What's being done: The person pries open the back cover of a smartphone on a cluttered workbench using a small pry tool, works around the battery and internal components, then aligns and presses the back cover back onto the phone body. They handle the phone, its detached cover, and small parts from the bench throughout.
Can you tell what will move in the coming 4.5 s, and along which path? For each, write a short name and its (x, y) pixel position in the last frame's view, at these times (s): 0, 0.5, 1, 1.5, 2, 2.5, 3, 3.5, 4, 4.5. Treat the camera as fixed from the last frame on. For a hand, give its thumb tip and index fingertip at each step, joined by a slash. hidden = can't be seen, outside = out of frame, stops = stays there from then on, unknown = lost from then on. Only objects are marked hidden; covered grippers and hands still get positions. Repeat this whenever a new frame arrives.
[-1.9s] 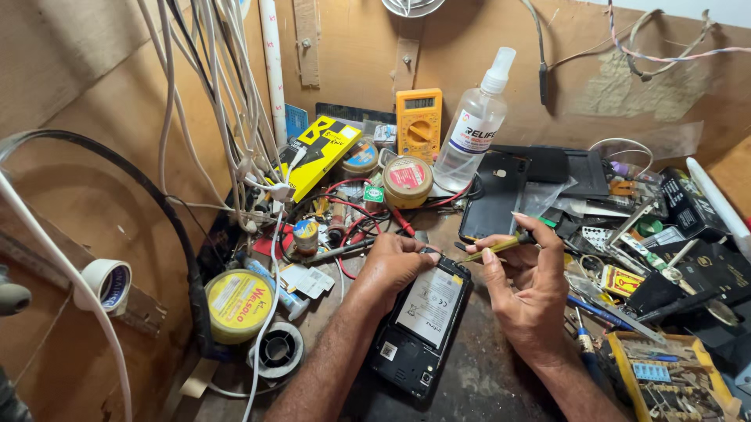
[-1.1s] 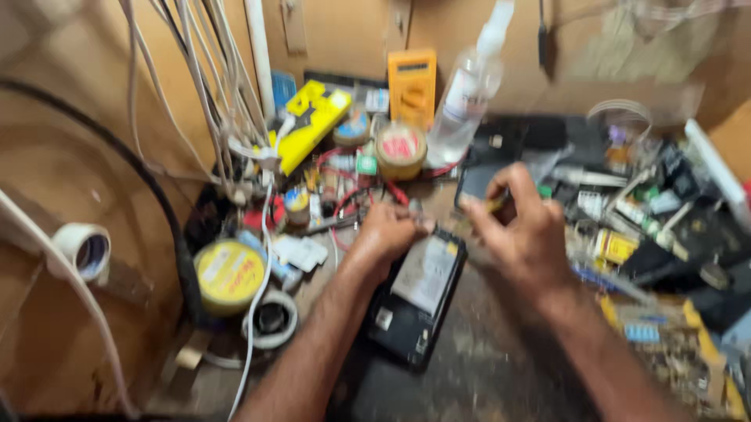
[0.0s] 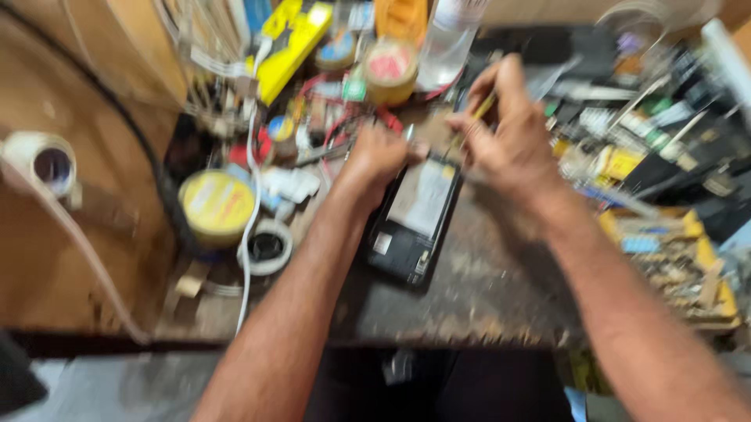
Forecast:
small yellow screwdriver with black cap: (475, 118) (468, 120) (467, 121) (474, 126) (475, 122) (485, 160) (491, 165) (568, 180) (556, 174) (600, 169)
left hand: (434, 143)/(425, 148) (431, 144)/(433, 145) (420, 158)/(423, 152) (423, 161)/(427, 156) (426, 160)/(430, 156) (430, 161)/(435, 156) (427, 163)/(435, 151) (431, 162)/(431, 163) stops
right hand: (450, 117)/(475, 93) (456, 121)/(474, 96) (456, 125)/(471, 107) (456, 130)/(476, 114) (461, 124)/(476, 102) (454, 157)/(462, 170) (465, 161)/(472, 175) (547, 185)/(550, 180) (536, 173)/(537, 158) (574, 169)/(577, 171)

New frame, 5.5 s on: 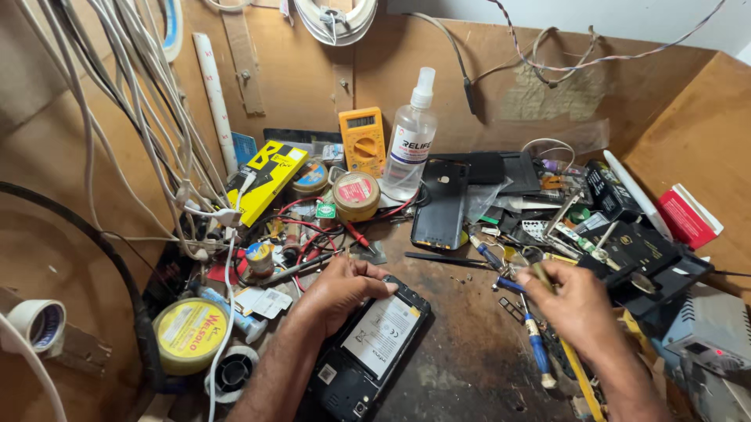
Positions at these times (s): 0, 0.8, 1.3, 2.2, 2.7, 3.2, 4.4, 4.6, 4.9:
small yellow screwdriver with black cap: (543, 278) (483, 273) (500, 272) (519, 281) (522, 272) (512, 266) (487, 248) (482, 247) (464, 270)
black tweezers: (449, 260) (449, 260) (449, 260) (449, 260) (448, 261) (458, 276) hidden hidden (509, 255)
right hand: (519, 277)/(525, 281) (461, 275)/(476, 270) (478, 276)/(481, 274) (503, 282)/(503, 273) (498, 273)/(506, 268) (483, 264)/(490, 257) (466, 252)/(482, 252) (466, 250)/(480, 254) (444, 271)/(456, 272)

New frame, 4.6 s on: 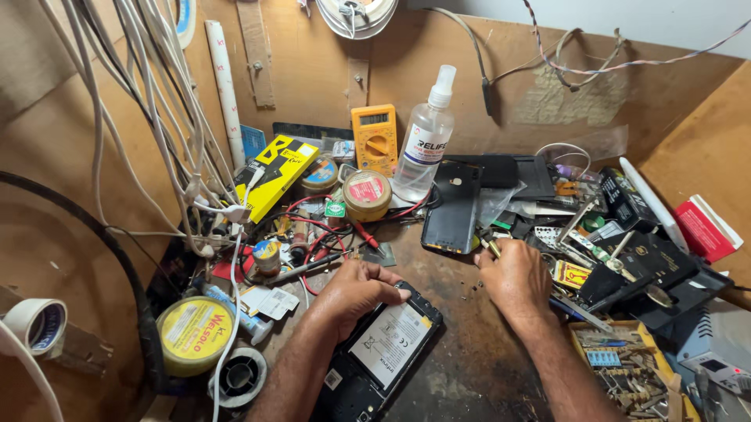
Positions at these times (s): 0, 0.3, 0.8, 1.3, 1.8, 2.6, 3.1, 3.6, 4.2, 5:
black smartphone with exposed battery: (383, 352) (384, 353) (384, 351) (386, 352) (387, 352) (389, 351) (386, 349) (387, 352) (387, 353) (360, 362)
small yellow screwdriver with black cap: (495, 251) (476, 274) (479, 281) (462, 277) (436, 268) (447, 278) (454, 286) (461, 295) (461, 293) (431, 268)
left hand: (406, 297)/(402, 288) (406, 298)/(402, 287) (406, 297)/(402, 285) (407, 296)/(404, 287) (408, 294)/(403, 284) (408, 295)/(409, 287) (408, 291)/(404, 282) (429, 239)/(403, 264) (416, 290)/(410, 300) (387, 306)/(382, 300)
right hand: (478, 253)/(492, 258) (456, 275)/(468, 276) (453, 283)/(464, 285) (441, 280)/(457, 281) (417, 271)/(416, 280) (425, 280)/(425, 294) (427, 292)/(434, 306) (434, 299)/(440, 312) (433, 294)/(436, 308) (409, 277)/(418, 269)

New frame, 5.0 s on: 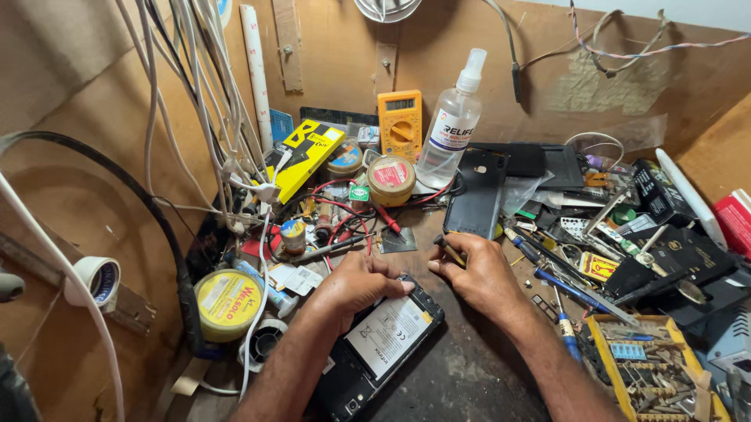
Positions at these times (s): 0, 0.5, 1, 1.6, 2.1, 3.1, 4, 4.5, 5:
black smartphone with exposed battery: (380, 345) (402, 334) (411, 327) (411, 326) (414, 329) stops
small yellow screwdriver with black cap: (454, 256) (463, 249) (459, 249) (454, 254) (460, 250) (489, 235) (476, 245) (474, 246) (467, 243)
left hand: (409, 291)/(404, 286) (430, 279)/(428, 274) (438, 275)/(433, 272) (440, 275)/(436, 270) (441, 275)/(436, 271) (443, 275)/(441, 271) stops
right hand: (431, 264)/(440, 256) (446, 246)/(456, 241) (443, 250)/(452, 255) (442, 258)/(449, 255) (444, 255)/(447, 263) (485, 233)/(488, 226) (469, 253)/(495, 215) (465, 254)/(491, 216) (461, 250)/(482, 211)

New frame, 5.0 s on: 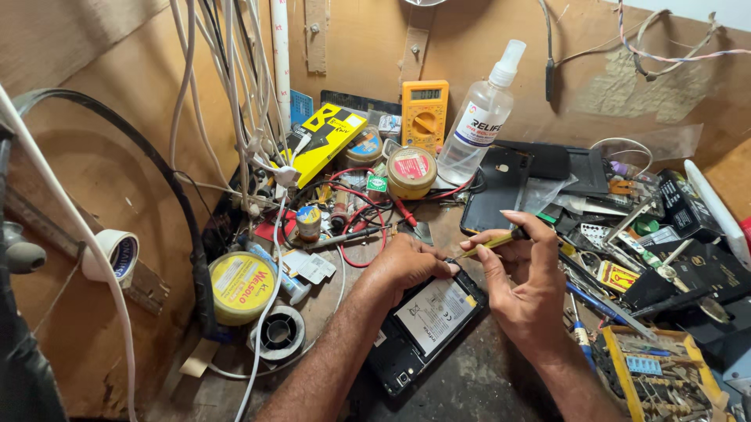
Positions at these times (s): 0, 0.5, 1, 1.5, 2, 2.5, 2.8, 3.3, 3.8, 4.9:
right hand: (481, 250)/(507, 212) (478, 240)/(504, 219) (479, 240)/(482, 208) (476, 236)/(481, 218) (472, 235)/(483, 219) (468, 239)/(476, 214) (470, 236)/(481, 210) stops

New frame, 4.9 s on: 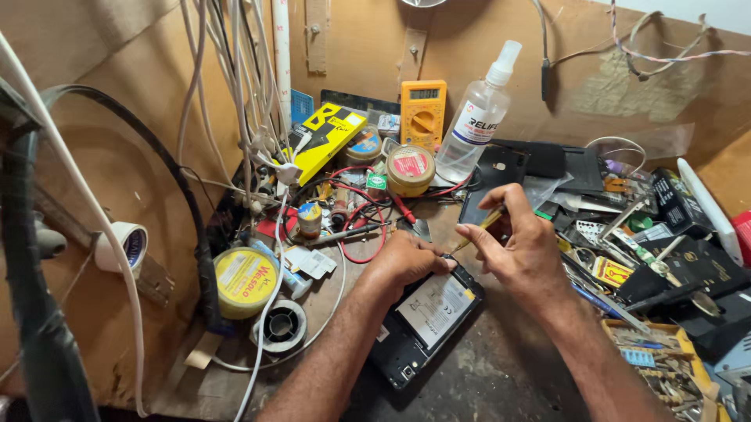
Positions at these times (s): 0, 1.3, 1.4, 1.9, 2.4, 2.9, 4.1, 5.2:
small yellow screwdriver with black cap: (479, 230) (479, 229) (475, 229) (478, 227) (477, 227) (477, 230) (488, 229) (501, 290)
left hand: (451, 269)/(449, 261) (452, 269)/(451, 261) (452, 268)/(451, 261) (452, 268)/(451, 261) (453, 269)/(453, 259) (449, 269)/(449, 262) (448, 268)/(448, 261) (441, 252)/(444, 256)
right hand: (465, 231)/(483, 212) (463, 227)/(478, 208) (462, 229)/(481, 212) (461, 227)/(476, 203) (463, 228)/(474, 205) (461, 231)/(480, 213) (473, 228)/(494, 203) (478, 265)/(477, 279)

